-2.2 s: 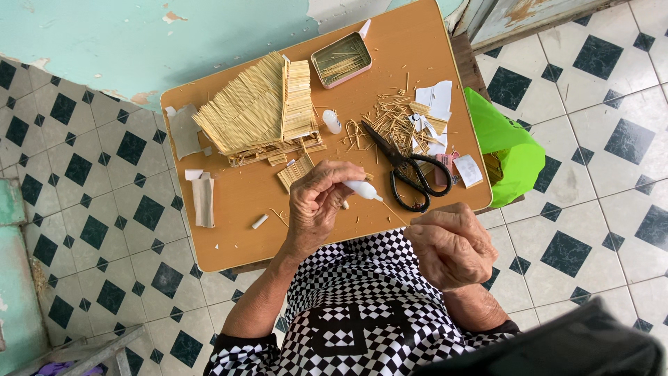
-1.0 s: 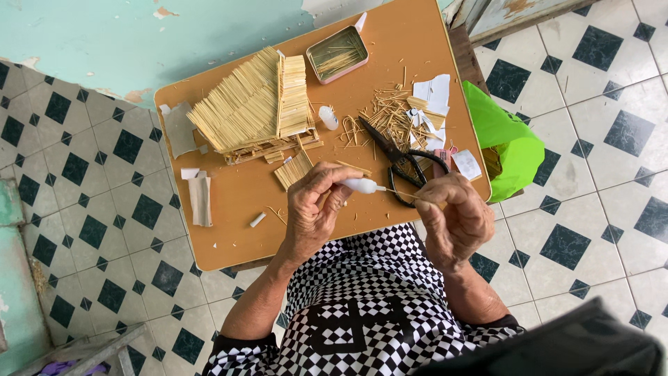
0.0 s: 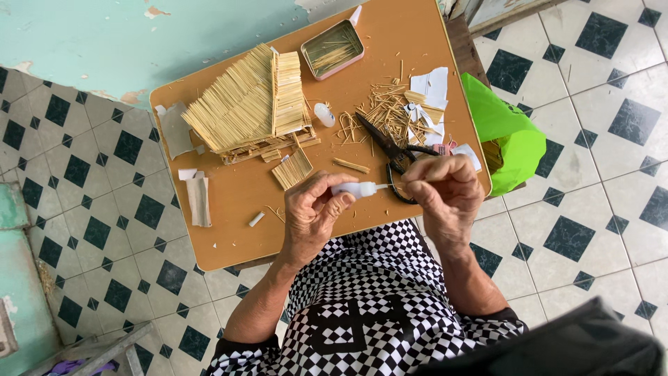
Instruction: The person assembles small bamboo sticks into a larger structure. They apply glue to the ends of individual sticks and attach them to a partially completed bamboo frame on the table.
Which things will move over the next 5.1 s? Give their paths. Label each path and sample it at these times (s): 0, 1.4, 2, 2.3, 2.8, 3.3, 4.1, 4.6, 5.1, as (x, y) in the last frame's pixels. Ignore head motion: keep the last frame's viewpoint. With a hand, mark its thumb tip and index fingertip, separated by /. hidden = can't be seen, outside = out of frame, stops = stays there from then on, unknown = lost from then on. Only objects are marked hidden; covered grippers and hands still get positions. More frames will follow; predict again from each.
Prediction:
small white glue bottle: (351, 190) (360, 190) (353, 191) (352, 190) (335, 192) (334, 195) (332, 192) (330, 189) (306, 179)
white glue nozzle cap: (374, 188) (376, 187) (372, 189) (371, 187) (353, 195) (351, 198) (349, 193) (348, 185) (318, 161)
thin bamboo stick: (409, 184) (417, 183) (413, 185) (405, 179) (378, 196) (373, 199) (373, 196) (401, 164) (382, 127)
left hand: (353, 194)/(353, 179) (354, 195)/(357, 184) (350, 193)/(349, 185) (348, 190)/(349, 182) (332, 191)/(334, 185) (331, 191)/(332, 189) (325, 188)/(327, 186) (324, 193)/(328, 183) (312, 187)/(301, 173)
right hand: (413, 182)/(428, 179) (401, 179)/(404, 185) (392, 183)/(398, 191) (392, 177)/(399, 182) (381, 201)/(386, 198) (387, 200)/(384, 202) (379, 196)/(379, 199) (414, 160)/(417, 164) (390, 124)/(387, 123)

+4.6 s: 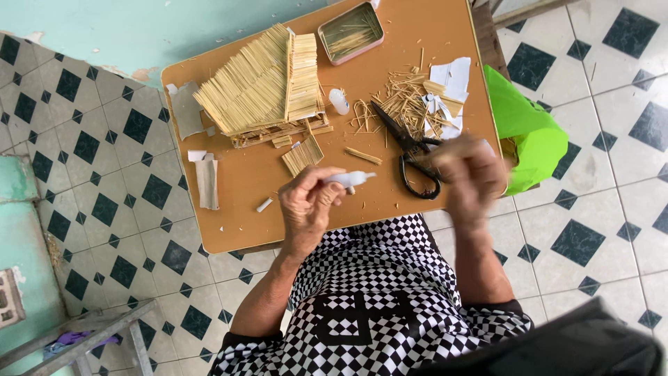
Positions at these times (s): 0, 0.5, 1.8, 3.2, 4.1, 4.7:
small white glue bottle: (345, 180) (321, 167) (321, 177) (316, 186) (317, 157) (288, 153)
white glue nozzle cap: (364, 176) (335, 150) (332, 167) (329, 181) hidden hidden
thin bamboo stick: (421, 158) (401, 119) hidden hidden hidden hidden
left hand: (339, 183)/(343, 173) (327, 176)/(317, 161) (327, 182)/(320, 175) (317, 189)/(316, 184) (291, 158)/(294, 156) (285, 163)/(300, 154)
right hand: (434, 154)/(438, 158) (411, 115)/(408, 114) (317, 183)/(324, 169) (339, 196)/(339, 163) (337, 160)/(340, 143) (322, 103)/(297, 115)

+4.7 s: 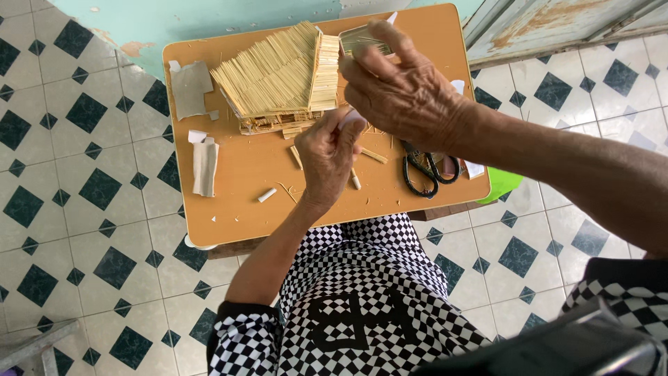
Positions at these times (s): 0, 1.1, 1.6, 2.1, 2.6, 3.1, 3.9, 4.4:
small white glue bottle: (351, 119) (366, 135) (368, 136) (366, 137) (368, 139) (368, 141) (361, 146) (354, 151)
white glue nozzle cap: hidden (376, 123) (378, 126) (377, 126) (380, 130) (379, 133) (404, 122) (400, 131)
left hand: (360, 122)/(361, 122) (370, 140)/(368, 141) (371, 141)/(368, 146) (371, 143)/(369, 144) (372, 142)/(368, 143) (369, 146)/(367, 148) (362, 148)/(362, 146) (355, 147)/(358, 142)
right hand: (388, 77)/(364, 84) (364, 139)/(381, 114) (365, 136)/(385, 107) (368, 131)/(385, 108) (362, 139)/(376, 128) (365, 147)/(381, 121) (398, 127)/(401, 120) (404, 136)/(394, 132)

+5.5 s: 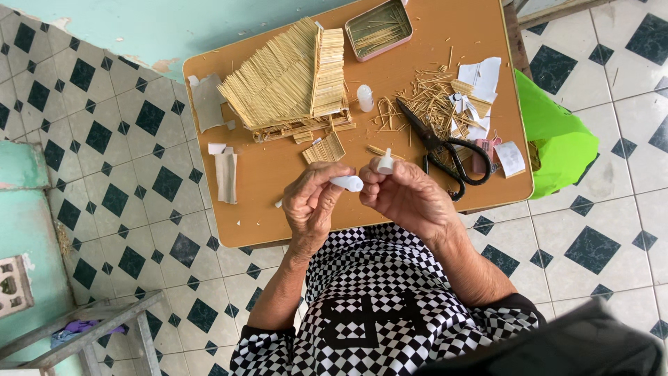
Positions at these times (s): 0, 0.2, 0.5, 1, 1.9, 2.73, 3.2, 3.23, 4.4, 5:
small white glue bottle: (348, 183) (344, 182) (338, 185) (340, 185) (324, 162) (336, 160) (338, 166) (340, 170) (278, 178) (270, 180)
white glue nozzle cap: (386, 162) (393, 164) (396, 165) (395, 176) (401, 183) (401, 179) (403, 170) (403, 169) (426, 62) (448, 61)
left hand: (342, 182)/(349, 172) (340, 181)/(348, 173) (333, 179)/(343, 174) (333, 178)/(346, 174) (317, 152)/(325, 150) (327, 152)/(333, 147) (334, 164)/(341, 157) (335, 166)/(342, 160) (277, 184)/(279, 175) (268, 185)/(271, 176)
right hand: (395, 162)/(377, 169) (398, 169)/(384, 165) (399, 174)/(390, 166) (394, 183)/(394, 174) (399, 189)/(402, 179) (396, 187)/(399, 176) (408, 177)/(396, 169) (408, 176)/(395, 169) (427, 65)/(428, 58) (449, 62)/(452, 55)

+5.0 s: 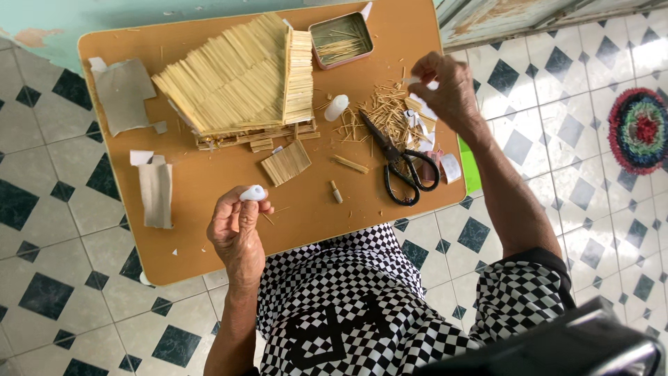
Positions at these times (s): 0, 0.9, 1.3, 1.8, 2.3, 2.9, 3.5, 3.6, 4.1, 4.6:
small white glue bottle: (253, 194) (255, 193) (256, 193) (254, 193) (253, 193) (264, 191) (259, 195) (256, 195) (240, 198) (238, 197)
white glue nozzle cap: (413, 80) (422, 92) (420, 92) (417, 92) (417, 92) hidden hidden hidden hidden hidden
small bamboo stick panel: (286, 163) (286, 163) (286, 163) (286, 163) (286, 163) (286, 163) (286, 163) (286, 163) (286, 164) (273, 185)
left hand: (252, 200)/(253, 190) (256, 199)/(254, 189) (256, 198)/(255, 189) (254, 199)/(253, 190) (254, 202)/(254, 190) (261, 199)/(261, 185) (255, 202)/(256, 190) (252, 203)/(253, 190) (238, 205)/(239, 192) (236, 202)/(237, 192)
right hand: (414, 81)/(418, 76) (425, 98)/(432, 86) (419, 96)/(424, 87) (424, 84)/(426, 84) (420, 89)/(426, 82) (360, 151)/(359, 145) (301, 138)/(301, 134) (301, 138)/(300, 132) (294, 152)/(296, 143) (288, 174)/(287, 171)

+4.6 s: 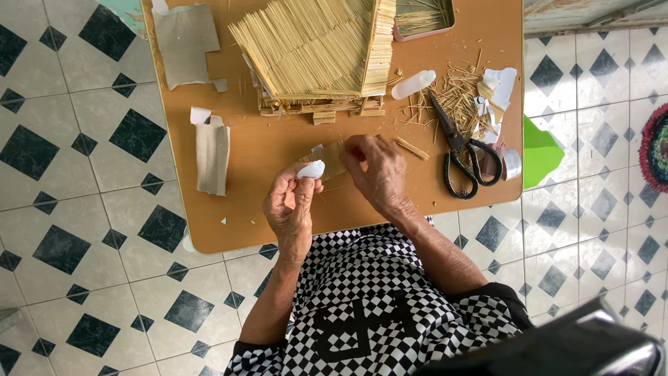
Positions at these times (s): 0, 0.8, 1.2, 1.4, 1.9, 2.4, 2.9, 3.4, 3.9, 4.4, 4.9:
small white glue bottle: (311, 170) (309, 168) (313, 167) (314, 167) (335, 154) (356, 130) (391, 129) (428, 127) (469, 132) (484, 134) (478, 135)
short flat bamboo piece: hidden hidden hidden hidden (373, 112) (399, 121) (437, 125) (445, 134) (431, 146) (435, 148) (426, 150)
left hand: (310, 176)/(309, 164) (307, 173)/(308, 159) (312, 173)/(313, 160) (313, 173)/(314, 161) (334, 163)/(331, 146) (355, 137)/(354, 125) (387, 129)/(390, 118) (418, 121)/(426, 108) (460, 126)/(468, 117) (476, 121)/(484, 116) (469, 124)/(479, 118)
right hand: (348, 152)/(350, 148) (363, 126)/(374, 103) (359, 105)/(370, 99) (357, 104)/(370, 102) (364, 110)/(371, 108) (391, 119)/(393, 119) (447, 122)/(441, 118) (458, 128)/(452, 122) (436, 148)/(432, 138) (438, 152)/(434, 141) (430, 153)/(426, 144)

